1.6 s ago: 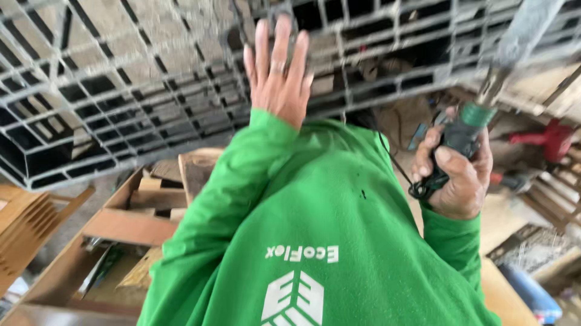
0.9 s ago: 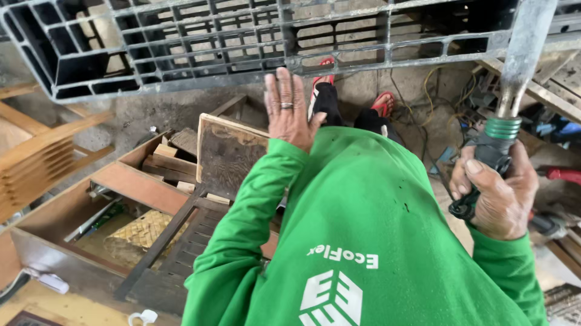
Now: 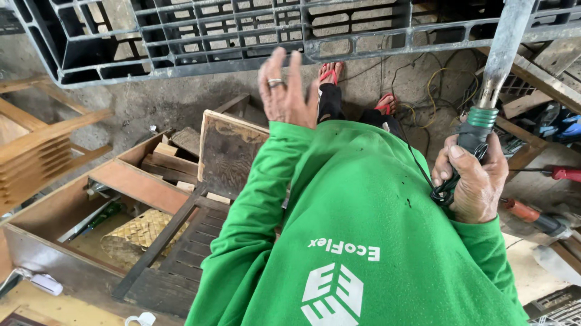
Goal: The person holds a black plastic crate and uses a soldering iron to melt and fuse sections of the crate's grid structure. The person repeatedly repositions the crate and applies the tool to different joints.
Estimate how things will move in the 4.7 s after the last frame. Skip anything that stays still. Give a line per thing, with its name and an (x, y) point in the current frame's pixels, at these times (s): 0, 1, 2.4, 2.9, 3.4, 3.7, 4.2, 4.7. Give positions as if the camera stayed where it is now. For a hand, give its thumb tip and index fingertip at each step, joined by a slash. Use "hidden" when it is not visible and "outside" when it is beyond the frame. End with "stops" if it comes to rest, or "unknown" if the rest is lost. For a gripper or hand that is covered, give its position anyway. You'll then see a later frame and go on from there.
black plastic grid crate: (281, 25) (281, 25) (281, 25) (281, 25) (281, 25) (281, 25) outside outside
green-handled soldering iron: (484, 110) (504, 104) (520, 104) (531, 118) outside outside outside outside
left hand: (317, 78)/(297, 52) (372, 91)/(355, 36) (437, 45)/outside outside outside outside outside outside
right hand: (454, 148)/(464, 132) (468, 139)/(480, 111) (481, 142)/(496, 115) (486, 155)/(492, 141) (563, 132)/(562, 122) outside outside (567, 96)/(580, 87)

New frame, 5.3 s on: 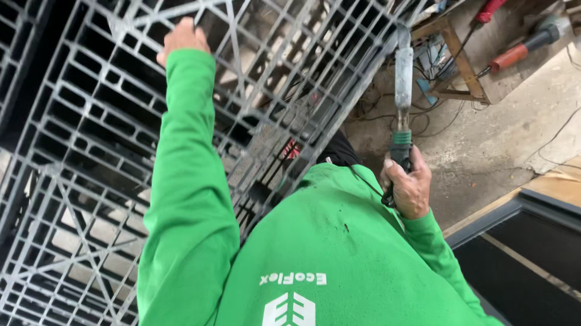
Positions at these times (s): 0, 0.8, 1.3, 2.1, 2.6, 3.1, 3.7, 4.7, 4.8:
black plastic grid crate: (118, 100) (197, 198) (226, 194) (137, 214) (115, 212) (124, 214) (136, 228) (120, 194) (120, 196)
green-handled soldering iron: (402, 127) (410, 58) (371, 76) (348, 99) (293, 156) (270, 146) (374, 167) (338, 153) (338, 153)
left hand: (201, 28)/(198, 32) (242, 111)/(224, 102) (215, 295)/(233, 272) (126, 309)/(159, 287) (32, 303)/(63, 294) (23, 272)/(6, 291) (285, 179)/(274, 162) (287, 172)/(283, 167) (287, 174)/(284, 167)
right hand: (388, 161)/(392, 153) (403, 96)/(404, 79) (371, 100)/(365, 87) (354, 131)/(357, 120) (295, 184)/(299, 175) (268, 161)/(271, 151) (363, 190)/(369, 186) (332, 170)/(337, 154) (332, 171)/(337, 154)

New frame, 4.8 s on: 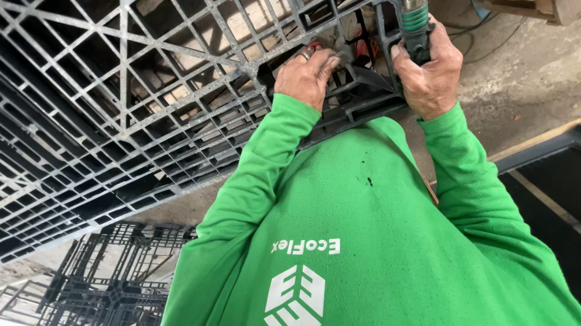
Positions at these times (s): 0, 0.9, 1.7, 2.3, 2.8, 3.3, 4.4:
black plastic grid crate: (136, 91) (150, 77) (177, 103) (193, 107) (191, 103) (178, 63) (187, 124)
green-handled soldering iron: (415, 22) (392, 28) (400, 27) (399, 29) (404, 28) (407, 19) (445, 8)
left hand: (338, 65)/(332, 57) (327, 69)/(320, 69) (347, 82)/(342, 71) (368, 73)/(352, 65) (359, 75)/(351, 71) (366, 71)/(362, 73) (365, 25)/(358, 28)
right hand: (401, 52)/(412, 22) (387, 63)/(394, 28) (396, 61)/(397, 27) (398, 62)/(400, 27) (402, 59)/(406, 23) (405, 54)/(419, 14) (431, 53)/(436, 34)

